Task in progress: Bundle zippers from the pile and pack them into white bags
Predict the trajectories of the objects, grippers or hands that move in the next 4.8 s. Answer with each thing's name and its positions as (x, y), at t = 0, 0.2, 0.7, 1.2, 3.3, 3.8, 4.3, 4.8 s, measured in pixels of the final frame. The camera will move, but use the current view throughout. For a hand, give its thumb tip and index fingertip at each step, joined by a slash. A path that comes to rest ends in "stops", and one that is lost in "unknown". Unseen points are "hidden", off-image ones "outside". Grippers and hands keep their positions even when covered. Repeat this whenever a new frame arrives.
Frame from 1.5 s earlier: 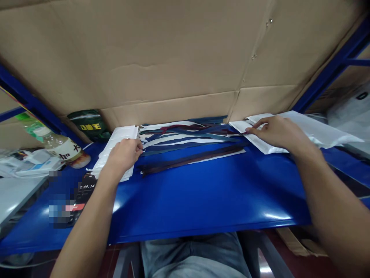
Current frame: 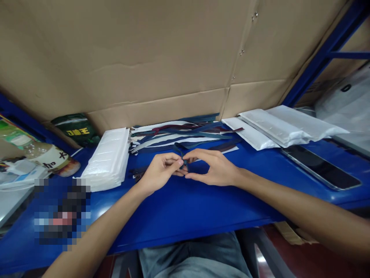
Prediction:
teal zipper: (179, 148) (182, 151) (181, 150) (184, 148) (177, 142) (187, 150) (184, 153) (184, 147)
left hand: (186, 162)/(186, 165) (185, 162)/(183, 166) (186, 163)/(181, 162) (190, 172)/(192, 165) (131, 142)/(129, 133) (187, 167)/(182, 169) (181, 167)/(181, 170) (138, 157)/(136, 160)
right hand: (188, 177)/(183, 163) (190, 167)/(188, 160) (190, 165)/(187, 153) (190, 166)/(191, 160) (224, 132)/(226, 135) (200, 160)/(194, 162) (195, 164)/(188, 167) (236, 140)/(230, 142)

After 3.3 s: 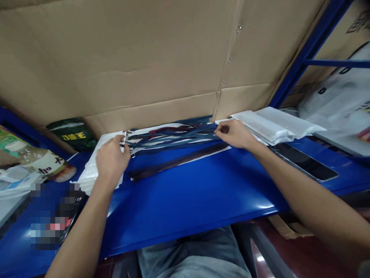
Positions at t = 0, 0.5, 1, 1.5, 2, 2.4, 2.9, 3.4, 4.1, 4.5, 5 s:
teal zipper: (173, 143) (183, 150) (180, 153) (180, 148) (182, 156) (182, 160) stops
light grey zipper: hidden hidden hidden (173, 140) (173, 140) (173, 140) (174, 140) (175, 143) (179, 144) (175, 136) (173, 136)
left hand: (129, 144)/(127, 136) (184, 167)/(179, 169) (178, 166)/(178, 169) (136, 159)/(134, 162) (136, 173)/(130, 179) (139, 166)/(128, 175) (131, 156)/(135, 154) (158, 151)/(159, 152) (174, 161)/(177, 161) (130, 145)/(129, 145) (116, 145)/(113, 146)
right hand: (218, 132)/(219, 135) (195, 160)/(190, 161) (191, 163)/(185, 167) (229, 139)/(224, 141) (237, 140)/(231, 141) (228, 141)/(228, 142) (220, 140)/(221, 142) (203, 149)/(201, 149) (191, 156)/(190, 158) (217, 128)/(215, 128) (229, 127)/(228, 129)

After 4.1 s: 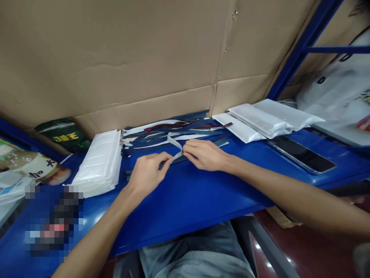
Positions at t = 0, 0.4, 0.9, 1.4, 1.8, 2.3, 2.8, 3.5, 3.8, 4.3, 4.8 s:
light grey zipper: (175, 143) (170, 135) (168, 134) (174, 141) (171, 145) (179, 135) (189, 154) stops
left hand: (169, 160)/(173, 160) (124, 146)/(123, 145) (109, 147)/(106, 147) (175, 161)/(170, 162) (176, 164)/(175, 168) (123, 153)/(121, 156) (132, 175)/(120, 184) (133, 156)/(127, 162) (135, 148)/(139, 140) (135, 143)/(135, 141) (173, 152)/(171, 154)
right hand: (187, 154)/(186, 157) (213, 124)/(211, 124) (225, 123)/(225, 124) (192, 154)/(187, 156) (188, 162)/(183, 163) (234, 122)/(233, 120) (250, 127)/(254, 122) (239, 119)/(247, 112) (226, 122)/(228, 115) (217, 128)/(217, 122) (181, 167)/(176, 159)

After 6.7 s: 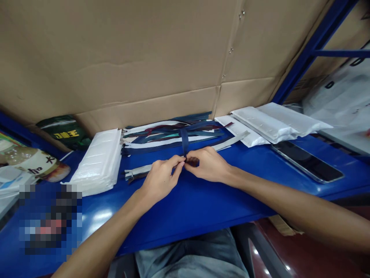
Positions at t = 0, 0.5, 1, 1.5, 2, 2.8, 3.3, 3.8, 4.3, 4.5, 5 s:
navy zipper: (184, 141) (184, 140) (177, 146) (172, 134) (178, 151) (176, 150) (178, 156) (177, 161) stops
left hand: (183, 163)/(187, 161) (183, 163)/(183, 163) (159, 150)/(159, 152) (122, 142)/(122, 140) (182, 164)/(176, 166) (152, 158)/(149, 160) (123, 172)/(118, 178) (133, 162)/(123, 169) (127, 154)/(128, 150) (126, 156)/(128, 152) (128, 148)/(126, 147)
right hand: (187, 163)/(190, 167) (187, 160)/(185, 166) (202, 137)/(199, 140) (226, 124)/(224, 127) (193, 155)/(190, 152) (199, 151)/(194, 147) (232, 139)/(228, 135) (224, 139)/(229, 134) (215, 140)/(220, 141) (212, 143)/(217, 144) (210, 144)/(215, 145)

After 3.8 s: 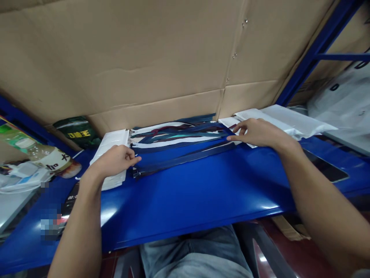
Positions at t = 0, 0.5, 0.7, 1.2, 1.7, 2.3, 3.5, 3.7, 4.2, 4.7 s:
navy zipper: hidden (178, 147) (177, 146) (177, 147) (182, 156) (187, 155) (184, 142) (182, 136) (178, 145) (184, 148)
left hand: (141, 159)/(132, 166) (135, 153)/(136, 149) (134, 154)/(135, 151) (136, 147)/(134, 146) (173, 149)/(174, 153) (186, 160)/(190, 158) (177, 153)/(181, 152) (149, 141)/(153, 139) (141, 140)/(140, 136) (188, 163)/(186, 164)
right hand: (228, 139)/(233, 134) (219, 140)/(224, 141) (216, 143)/(221, 144) (214, 144)/(219, 145) (193, 158)/(192, 161) (188, 162)/(188, 163) (196, 149)/(195, 151) (215, 130)/(210, 130) (219, 136)/(218, 139) (195, 161)/(189, 161)

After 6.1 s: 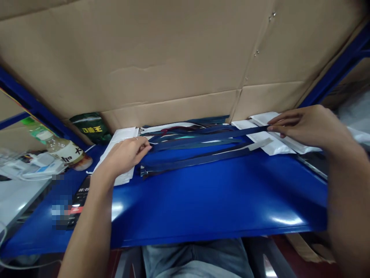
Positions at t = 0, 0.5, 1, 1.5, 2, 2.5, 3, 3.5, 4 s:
navy zipper: (208, 137) (201, 158) (194, 157) hidden hidden hidden hidden hidden hidden
bundle of zippers: (194, 162) (194, 162) (194, 162) (199, 158) (202, 157) (202, 159) (199, 155) (201, 151) (198, 145)
left hand: (150, 148)/(148, 151) (150, 164)/(143, 169) (156, 155)/(150, 156) (194, 159)/(194, 156) (197, 164)/(197, 159) (195, 163)/(195, 161) (196, 160)/(196, 156) (200, 154)/(193, 159) (191, 134)/(195, 144)
right hand: (274, 132)/(271, 129) (261, 146)/(255, 143) (232, 144)/(228, 141) (205, 161)/(198, 155) (206, 162)/(202, 157) (207, 161)/(204, 161) (203, 159)/(197, 153) (202, 157)/(207, 162) (199, 155)/(199, 157)

